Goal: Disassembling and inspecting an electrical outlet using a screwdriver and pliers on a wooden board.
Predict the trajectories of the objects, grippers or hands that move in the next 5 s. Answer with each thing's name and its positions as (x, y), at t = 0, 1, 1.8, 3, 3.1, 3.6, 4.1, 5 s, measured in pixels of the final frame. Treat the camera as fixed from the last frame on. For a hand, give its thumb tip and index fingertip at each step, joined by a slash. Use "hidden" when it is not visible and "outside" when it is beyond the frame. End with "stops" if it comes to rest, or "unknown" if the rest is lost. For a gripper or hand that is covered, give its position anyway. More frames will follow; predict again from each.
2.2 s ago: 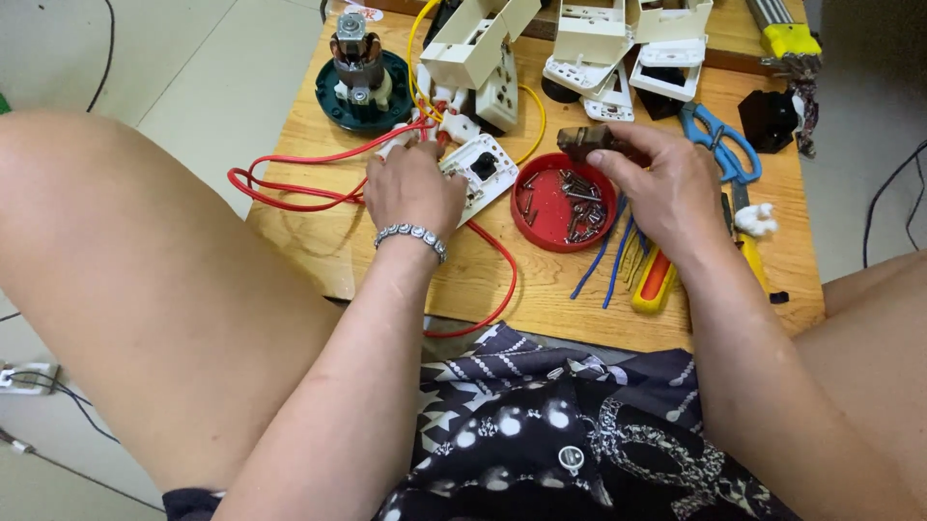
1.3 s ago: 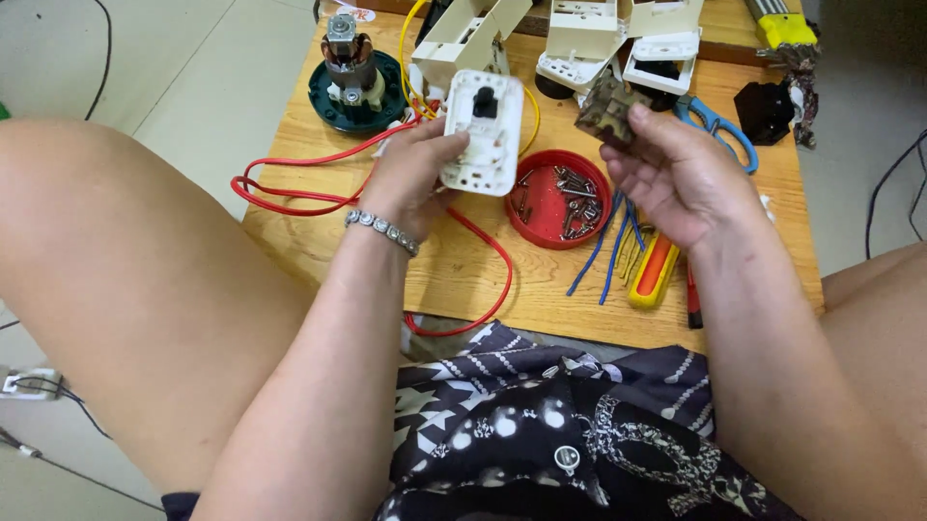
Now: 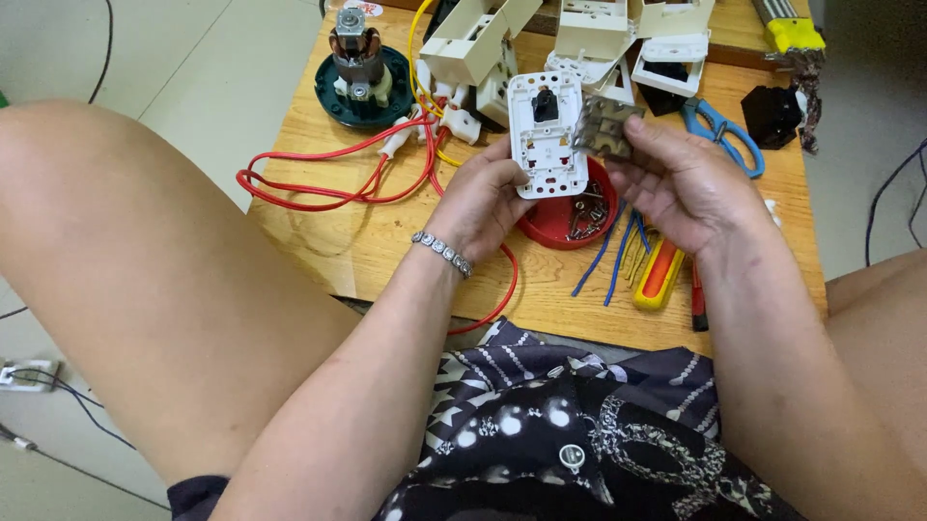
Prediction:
smoky translucent terminal block: (607, 127) (566, 153) (566, 153) (557, 151) (555, 150) (554, 154) (562, 156) (562, 148)
left hand: (519, 179)/(543, 138) (536, 189)/(541, 135) (570, 168)/(547, 132) (557, 170)/(539, 138) (557, 168)/(541, 137) (554, 173)/(541, 138) (563, 179)/(544, 136) (564, 173)/(538, 120)
right hand: (637, 126)/(624, 130) (583, 143)/(595, 142) (580, 143)/(595, 144) (604, 137)/(598, 144) (607, 137)/(600, 145) (585, 147)/(586, 151) (576, 153)/(590, 155) (568, 153)/(582, 142)

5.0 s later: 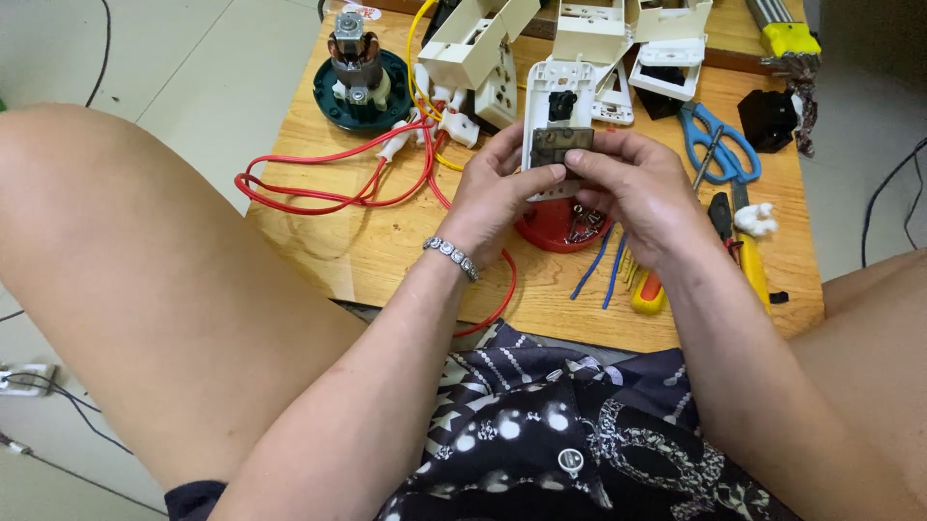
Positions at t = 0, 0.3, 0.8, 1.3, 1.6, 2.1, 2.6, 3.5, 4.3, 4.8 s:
white outlet faceplate: (558, 129) (556, 128) (546, 137) (533, 132) (533, 135) (525, 139) (515, 132) (515, 125) (520, 124) (530, 124)
smoky translucent terminal block: (561, 151) (563, 150) (565, 155) (613, 125) (610, 123) (559, 143) (555, 141) (604, 127) (624, 143) (631, 150)
left hand: (563, 175)/(536, 122) (564, 167)/(534, 124) (521, 131)/(519, 132) (503, 133)/(512, 131) (507, 132)/(511, 131) (538, 145)/(510, 130) (533, 150)/(494, 124) (483, 126)/(491, 124) (508, 138)/(500, 127) (526, 136)/(489, 113)
right hand: (567, 156)/(581, 144) (569, 151)/(585, 140) (572, 156)/(580, 137) (625, 129)/(635, 114) (605, 151)/(625, 115) (597, 166)/(576, 113) (591, 144)/(591, 127) (628, 138)/(634, 130) (651, 132)/(652, 142) (652, 122)/(649, 139)

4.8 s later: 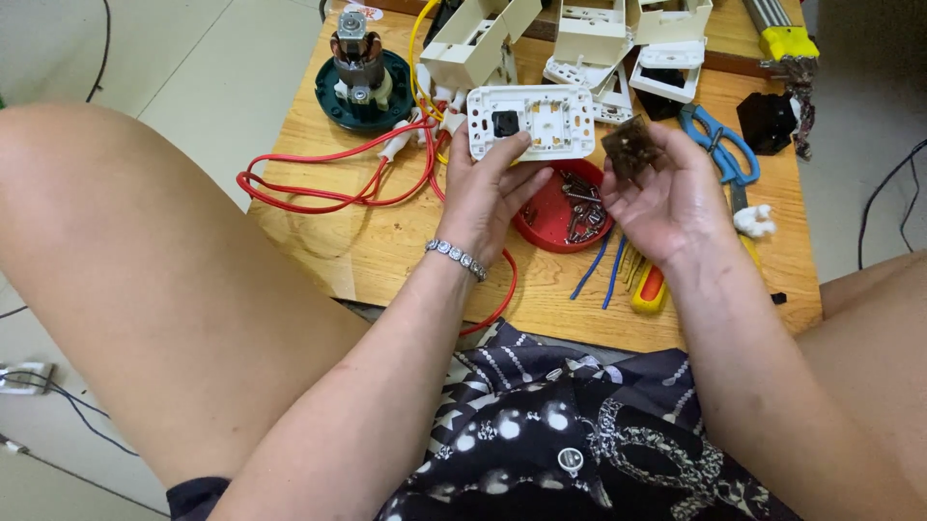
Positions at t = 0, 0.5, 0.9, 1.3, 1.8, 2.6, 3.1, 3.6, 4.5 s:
white outlet faceplate: (530, 123) (537, 126) (540, 122) (538, 138) (547, 155) (527, 152) (534, 147) (554, 167) (562, 170)
smoky translucent terminal block: (632, 149) (631, 142) (634, 137) (603, 144) (580, 160) (548, 143) (589, 145) (581, 149) (573, 154)
left hand: (527, 135)/(490, 111) (490, 122)/(493, 124) (515, 139)/(496, 108) (524, 145)/(508, 121) (562, 158)/(534, 139) (525, 125)/(516, 136) (513, 142)/(510, 134) (535, 162)/(529, 141) (553, 184)/(545, 143)
right hand: (653, 122)/(649, 138) (627, 133)/(648, 125) (631, 127)/(643, 106) (611, 130)/(620, 110) (582, 154)/(595, 134) (568, 164)/(549, 137) (610, 156)/(610, 151) (599, 145)/(599, 125) (587, 153)/(589, 127)

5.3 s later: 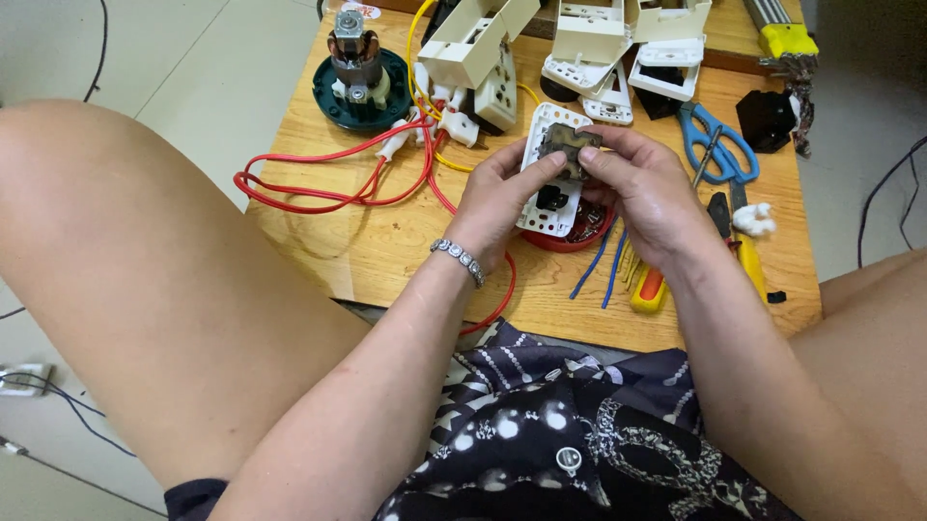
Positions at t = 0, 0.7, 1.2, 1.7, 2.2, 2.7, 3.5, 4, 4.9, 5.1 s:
white outlet faceplate: (555, 169) (552, 170) (551, 166) (554, 163) (550, 167) (559, 171) (558, 129) (553, 116) (511, 133) (511, 133)
smoky translucent terminal block: (569, 151) (563, 155) (564, 150) (558, 154) (560, 152) (566, 155) (564, 143) (580, 148) (581, 169) (578, 154)
left hand: (557, 158)/(532, 147) (563, 160)/(536, 146) (567, 158)/(543, 142) (572, 161)/(540, 136) (573, 160)/(539, 141) (575, 159)/(547, 146) (572, 174)/(544, 108) (548, 143)/(550, 94) (501, 113)/(496, 117) (506, 113)/(501, 118)
right hand: (580, 155)/(585, 131) (577, 156)/(586, 127) (576, 152)/(589, 124) (569, 154)/(582, 125) (579, 148)/(594, 131) (567, 145)/(602, 121) (585, 129)/(592, 107) (611, 138)/(590, 129) (603, 154)/(578, 152) (606, 150)/(600, 137)

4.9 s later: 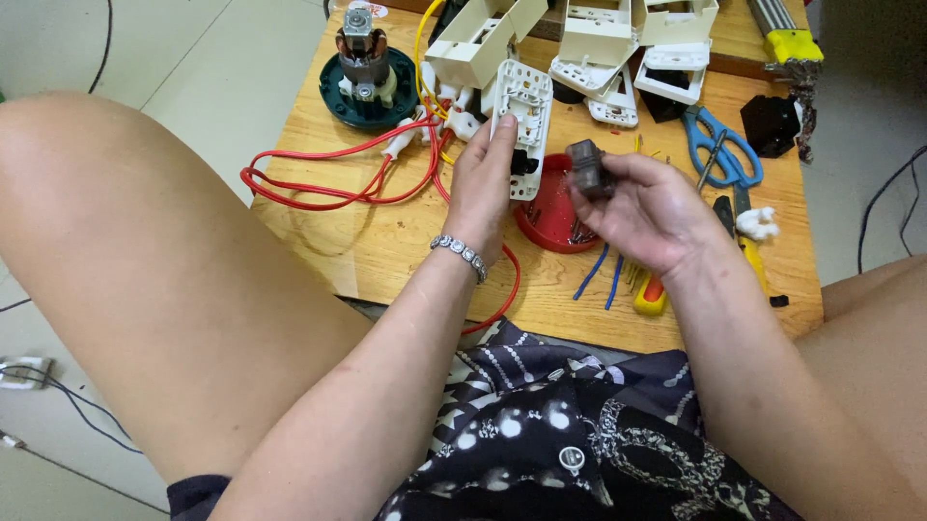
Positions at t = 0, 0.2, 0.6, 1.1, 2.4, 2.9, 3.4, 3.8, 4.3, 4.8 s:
white outlet faceplate: (519, 130) (519, 131) (542, 145) (566, 158) (575, 165) (571, 160) (572, 161) (563, 163) (561, 162) (555, 160)
smoky translucent terminal block: (588, 168) (585, 153) (596, 137) (591, 136) (586, 144) (581, 144) (579, 143) (578, 145) (609, 128) (582, 126)
left hand: (509, 110)/(503, 115) (515, 110)/(508, 115) (516, 117)/(529, 131) (542, 135)/(532, 139) (560, 149)/(552, 137) (582, 157)/(548, 132) (594, 161)/(553, 131) (595, 163)/(563, 143) (544, 127)/(543, 137) (530, 136)/(512, 109)
right hand: (611, 153)/(585, 151) (614, 148)/(608, 136) (622, 136)/(624, 120) (614, 134)/(623, 118) (600, 139)/(609, 121) (598, 140)/(608, 116) (597, 140)/(602, 118) (596, 142)/(605, 121) (631, 123)/(638, 117) (602, 121)/(612, 108)

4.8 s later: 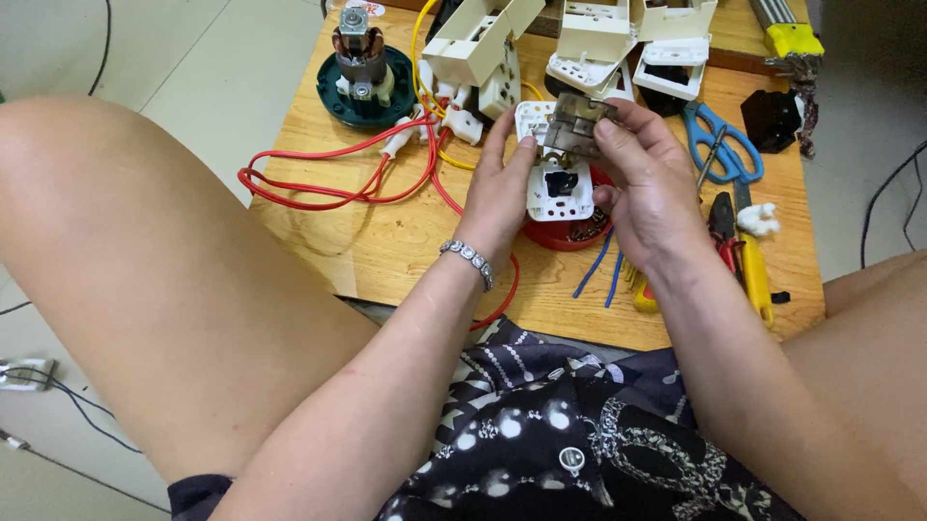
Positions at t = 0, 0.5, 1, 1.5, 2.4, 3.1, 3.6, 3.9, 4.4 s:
smoky translucent terminal block: (581, 126) (584, 127) (560, 129) (541, 136) (540, 129) (557, 135) (557, 137) (557, 133) (547, 134)
small brass contact strip: (555, 159) (559, 166) (556, 165) (561, 158) (584, 146) hidden hidden hidden hidden
left hand: (529, 136)/(510, 109) (537, 127)/(555, 141) (527, 111)/(568, 132) (523, 116)/(529, 129) (525, 116)/(532, 128) (554, 135)/(546, 152) (555, 136)/(542, 152) (544, 136)/(552, 152) (530, 125)/(547, 150)
right hand: (600, 121)/(610, 108) (611, 131)/(619, 116) (580, 148)/(581, 115) (574, 170)/(572, 149) (611, 138)/(609, 130) (579, 148)/(592, 131) (579, 155)/(588, 134) (589, 139)/(603, 112) (565, 168)/(556, 139)

